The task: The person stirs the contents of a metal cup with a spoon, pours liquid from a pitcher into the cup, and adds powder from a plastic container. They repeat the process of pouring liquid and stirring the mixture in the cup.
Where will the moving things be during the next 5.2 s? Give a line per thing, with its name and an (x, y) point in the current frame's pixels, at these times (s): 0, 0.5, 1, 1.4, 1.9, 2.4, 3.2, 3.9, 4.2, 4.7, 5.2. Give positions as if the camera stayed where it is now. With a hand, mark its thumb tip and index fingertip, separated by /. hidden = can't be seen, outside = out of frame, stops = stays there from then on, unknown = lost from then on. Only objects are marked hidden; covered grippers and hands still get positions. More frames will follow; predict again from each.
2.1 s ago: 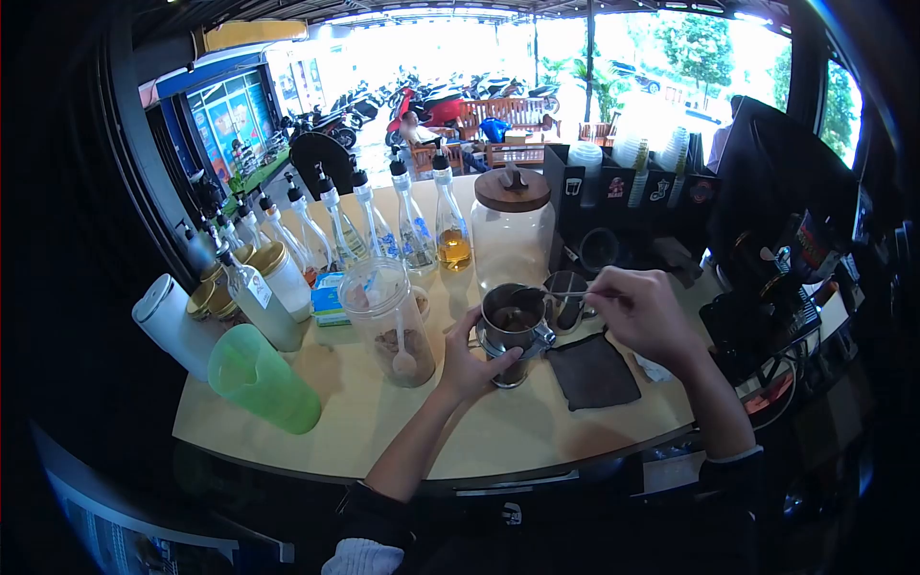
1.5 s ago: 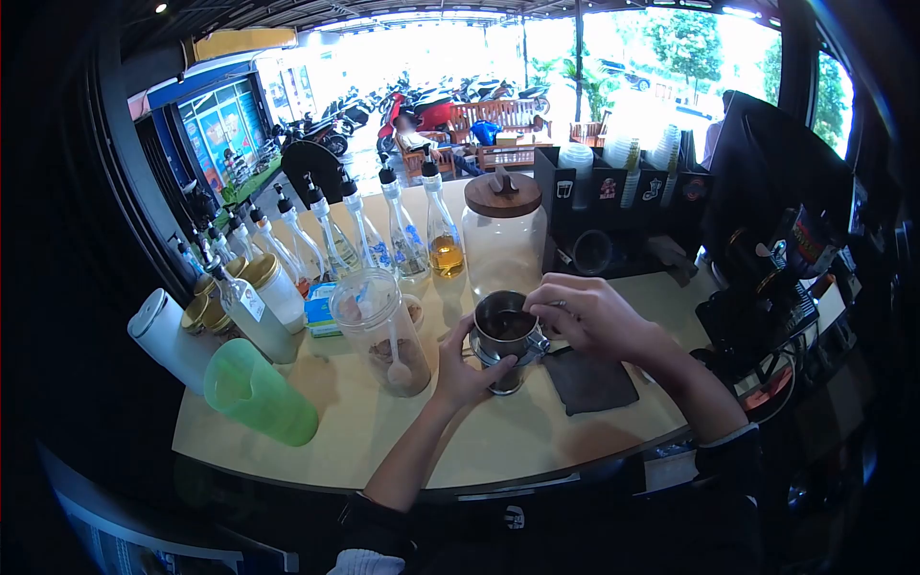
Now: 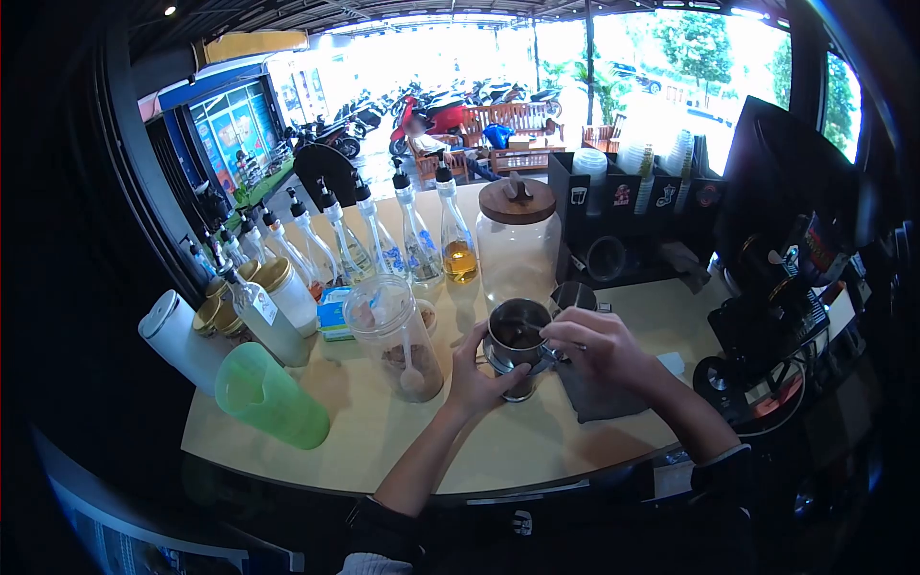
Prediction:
metal spoon: (538, 331) (542, 324) (545, 324) (538, 341) (534, 333) (540, 333) (535, 342) (540, 327) (536, 325) (542, 329) (541, 349)

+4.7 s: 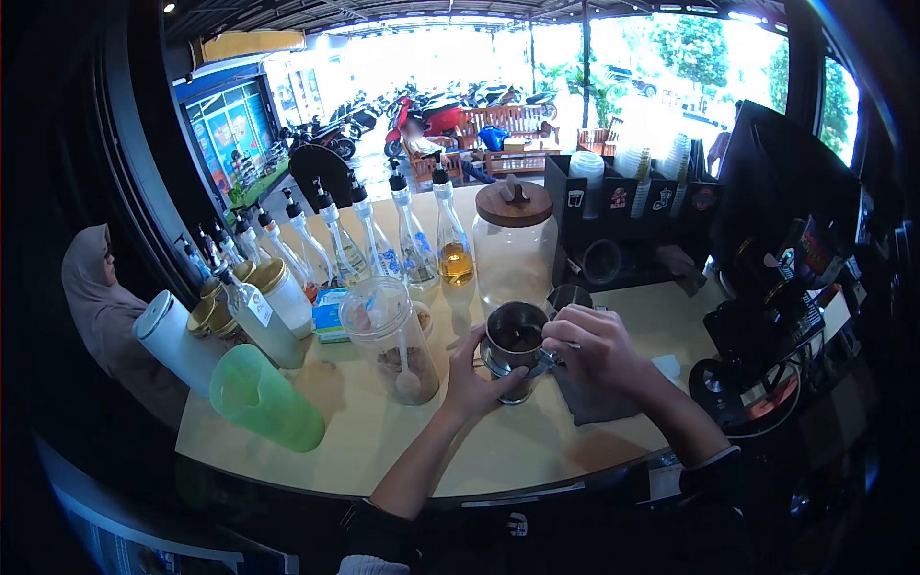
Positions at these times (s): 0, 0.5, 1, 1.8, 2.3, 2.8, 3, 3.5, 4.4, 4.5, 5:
metal spoon: (540, 332) (539, 352) (533, 344) (538, 343) (536, 352) (532, 335) (535, 332) (548, 330) (542, 335) (534, 346) (545, 340)
left hand: (524, 367)/(501, 323) (524, 367)/(501, 323) (525, 368)/(501, 323) (525, 367)/(502, 322) (525, 367)/(502, 324) (524, 366)/(502, 323) (524, 368)/(503, 323) (524, 368)/(502, 322) (539, 361)/(500, 316) (539, 359)/(501, 314) (534, 365)/(506, 303)
right hand: (543, 345)/(548, 332) (542, 359)/(545, 347) (541, 356)/(543, 343) (543, 349)/(549, 339) (536, 353)/(543, 341) (535, 349)/(539, 336) (537, 347)/(542, 336) (549, 341)/(549, 332) (551, 350)/(553, 333) (548, 365)/(546, 349) (558, 362)/(555, 339)

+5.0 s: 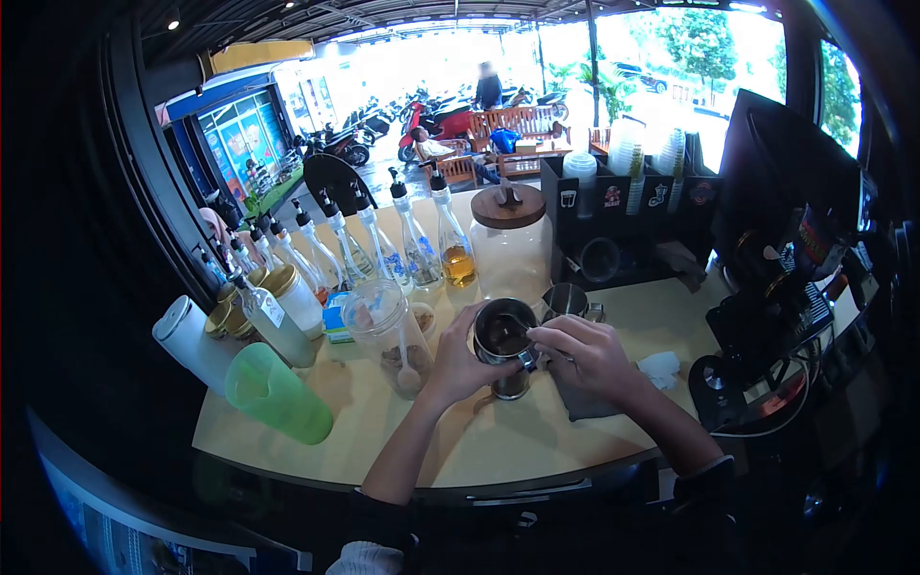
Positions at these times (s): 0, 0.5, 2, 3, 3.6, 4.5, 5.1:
metal spoon: (526, 335) (530, 351) (548, 309) (538, 305) (543, 301) (524, 287) (531, 289)
left hand: (521, 360)/(495, 301) (512, 363)/(496, 297) (505, 351)/(511, 285) (502, 353)/(507, 287) (499, 350)/(501, 283) stops
right hand: (541, 356)/(534, 333) (547, 365)/(536, 344) (557, 304)/(540, 308) (546, 292)/(533, 296) (546, 298)/(535, 302) (519, 280)/(517, 291) (530, 276)/(524, 280)

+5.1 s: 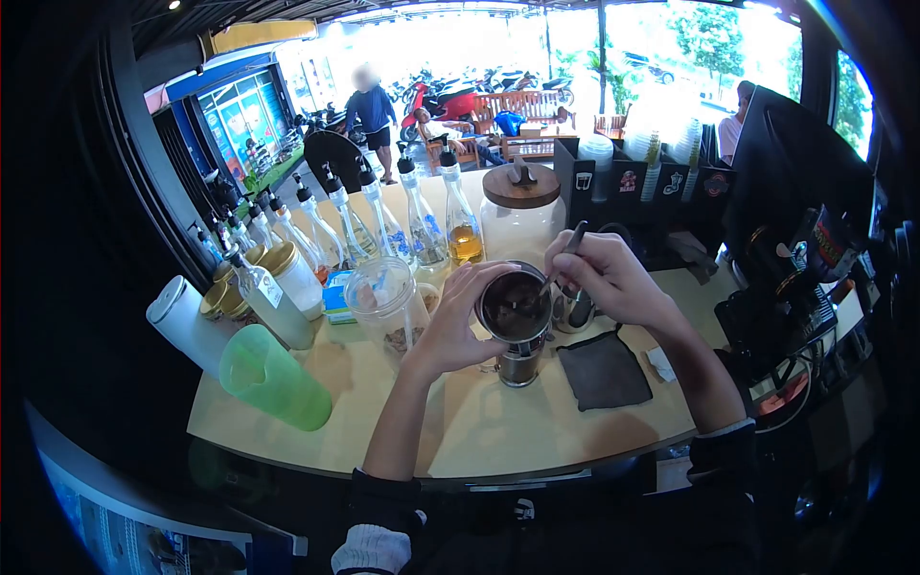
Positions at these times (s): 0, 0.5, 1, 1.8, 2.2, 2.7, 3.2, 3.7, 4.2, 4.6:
right hand: (554, 258)/(545, 262) (556, 270)/(550, 274) (551, 275)/(542, 279) (547, 275)/(538, 279) (545, 263)/(543, 264) (540, 266)/(546, 270) (539, 259)/(535, 270) (549, 261)/(542, 269) (552, 253)/(546, 259) (546, 259)/(540, 264)

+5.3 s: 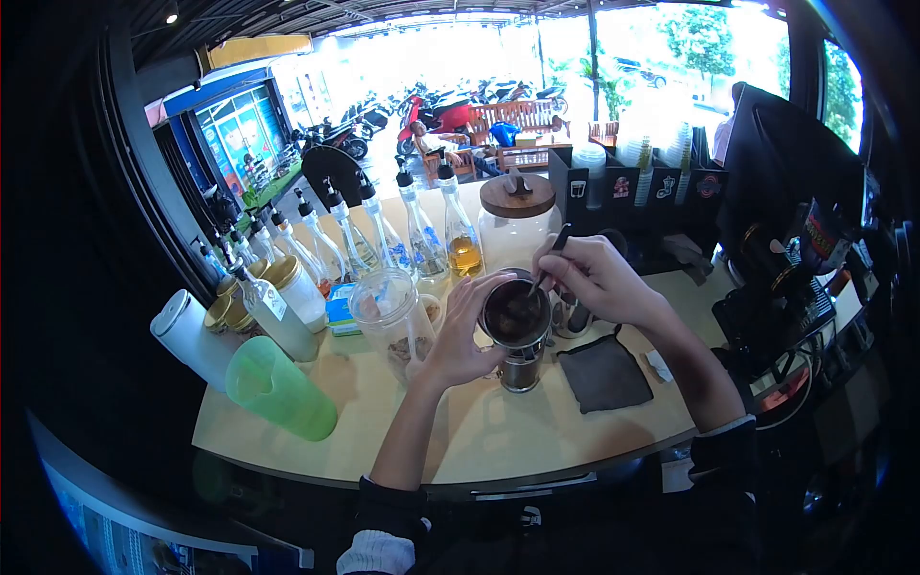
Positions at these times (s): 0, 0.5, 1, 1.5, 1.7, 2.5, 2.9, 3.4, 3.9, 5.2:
right hand: (542, 264)/(535, 269) (529, 258)/(530, 277) (536, 265)/(531, 274) (541, 268)/(537, 282) (540, 267)/(534, 280) (537, 273)/(534, 286) (533, 268)/(530, 284) (538, 266)/(535, 283) stops

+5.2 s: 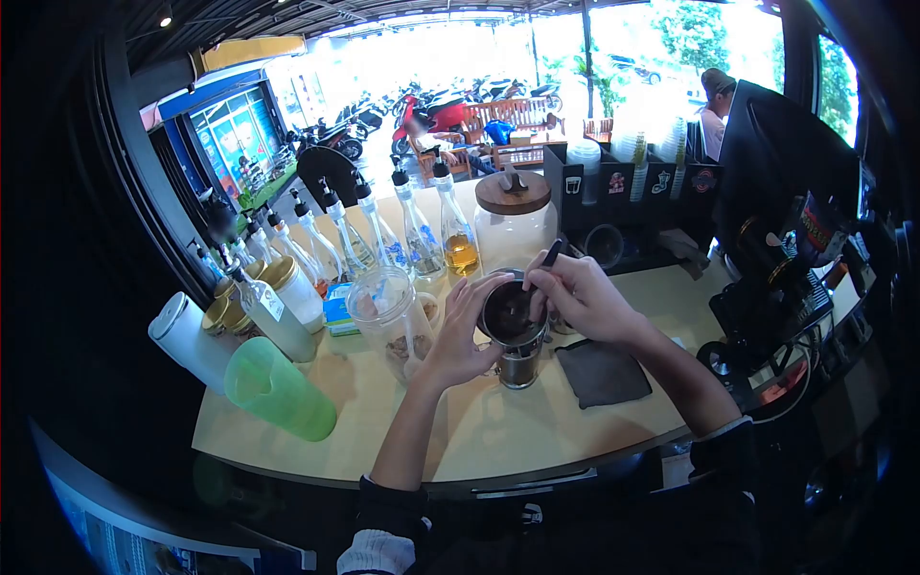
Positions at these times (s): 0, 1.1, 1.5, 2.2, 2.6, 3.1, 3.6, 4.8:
metal spoon: (540, 279) (542, 277) (541, 266) (541, 273) (551, 274) (542, 280) (520, 294) (481, 289)
small steel pitcher: (563, 318) (563, 318) (563, 318) (563, 318) (563, 318) (563, 318) hidden (581, 270)
left hand: (508, 338)/(506, 273) (504, 336)/(503, 272) (505, 338)/(499, 272) (508, 339)/(501, 272) (517, 342)/(497, 274) (524, 347)/(507, 287) (520, 323)/(508, 287) (482, 278)/(478, 270)
right hand: (536, 268)/(531, 285) (535, 272)/(530, 278) (528, 267)/(531, 275) (531, 269)/(536, 280) (563, 240)/(555, 259) (556, 252)/(552, 262) (511, 298)/(519, 292) (610, 239)/(616, 253)

